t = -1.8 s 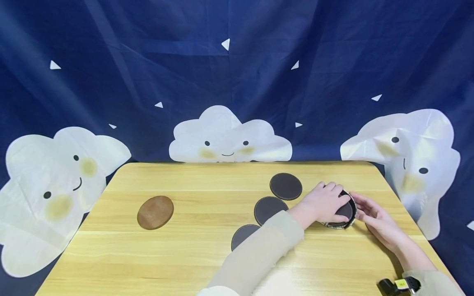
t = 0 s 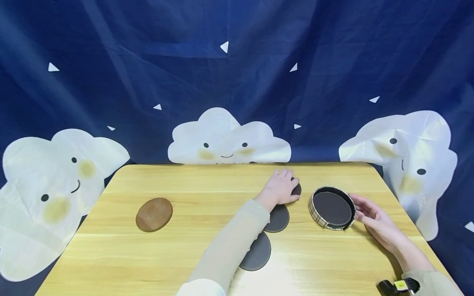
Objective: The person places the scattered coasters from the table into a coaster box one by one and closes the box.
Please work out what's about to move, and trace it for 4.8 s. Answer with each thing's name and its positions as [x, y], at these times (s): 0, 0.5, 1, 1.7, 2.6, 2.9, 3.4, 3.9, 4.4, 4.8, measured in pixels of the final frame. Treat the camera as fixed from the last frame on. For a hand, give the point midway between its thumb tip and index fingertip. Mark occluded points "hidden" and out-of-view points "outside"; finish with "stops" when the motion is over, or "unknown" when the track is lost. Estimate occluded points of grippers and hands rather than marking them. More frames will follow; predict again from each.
black round coaster: [286, 188] [286, 188] [286, 189] [290, 187] [308, 189] [315, 192] [327, 199] [334, 205] stops
left hand: [299, 189] [299, 190] [299, 190] [302, 189] [321, 194] [328, 198] [339, 206] [345, 212] [348, 213] [349, 213]

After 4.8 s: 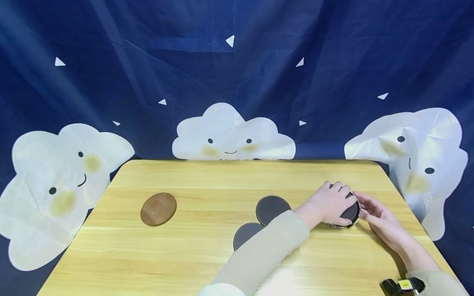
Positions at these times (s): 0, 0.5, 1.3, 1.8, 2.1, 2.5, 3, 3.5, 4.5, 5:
left hand: [353, 212] [353, 214] [340, 207] [327, 211] [319, 212] [303, 218] [290, 224] [286, 223] [286, 220] [284, 212]

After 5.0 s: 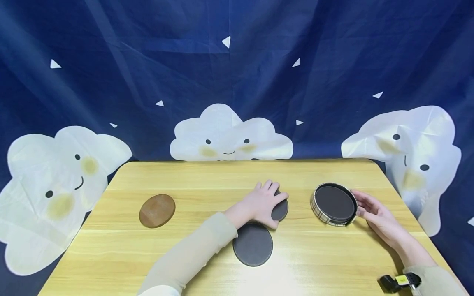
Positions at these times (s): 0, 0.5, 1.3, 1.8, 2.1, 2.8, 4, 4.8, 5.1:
black round coaster: [271, 205] [281, 200] [316, 196] [329, 199] [334, 202] stops
left hand: [282, 211] [291, 206] [326, 203] [340, 207] [345, 211] [350, 212] [324, 204] [287, 221] [278, 233]

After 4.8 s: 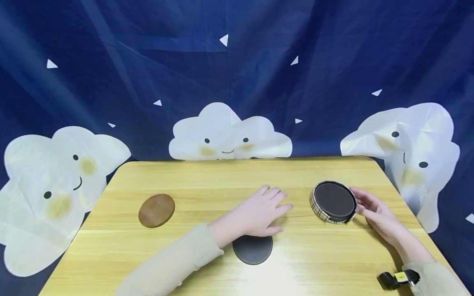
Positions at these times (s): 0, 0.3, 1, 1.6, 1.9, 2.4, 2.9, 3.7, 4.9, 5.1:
black round coaster: [253, 243] [253, 243] [253, 243] [253, 243] [252, 241] [252, 238] [253, 235] [277, 219] [328, 203] [331, 202]
left hand: [287, 220] [278, 231] [270, 251] [267, 252] [267, 250] [266, 247] [266, 244] [290, 228] [339, 214] [343, 212]

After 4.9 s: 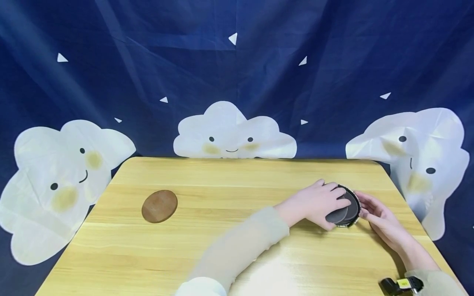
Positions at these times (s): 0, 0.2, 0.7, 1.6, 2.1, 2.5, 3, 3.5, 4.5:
black round coaster: [331, 206] [334, 205] [339, 202] [341, 203] [341, 204] [341, 203] [342, 204] [341, 203] [338, 202]
left hand: [342, 217] [346, 216] [352, 213] [357, 214] [356, 213] [357, 212] [356, 212] [355, 212] [337, 197]

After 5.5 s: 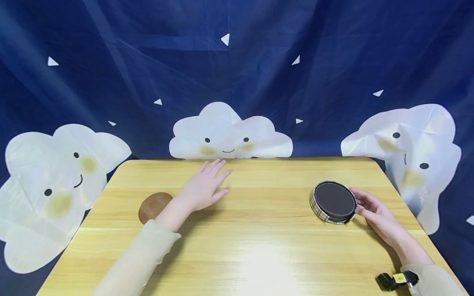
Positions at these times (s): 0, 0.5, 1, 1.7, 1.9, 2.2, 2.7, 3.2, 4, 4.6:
brown round coaster: [156, 208] [156, 208] [156, 208] [158, 208] [158, 208] [159, 208] [168, 203] [192, 197] [232, 190] [259, 186]
left hand: [229, 180] [190, 189] [172, 202] [172, 205] [171, 204] [172, 204] [182, 201] [205, 197] [245, 192] [273, 191]

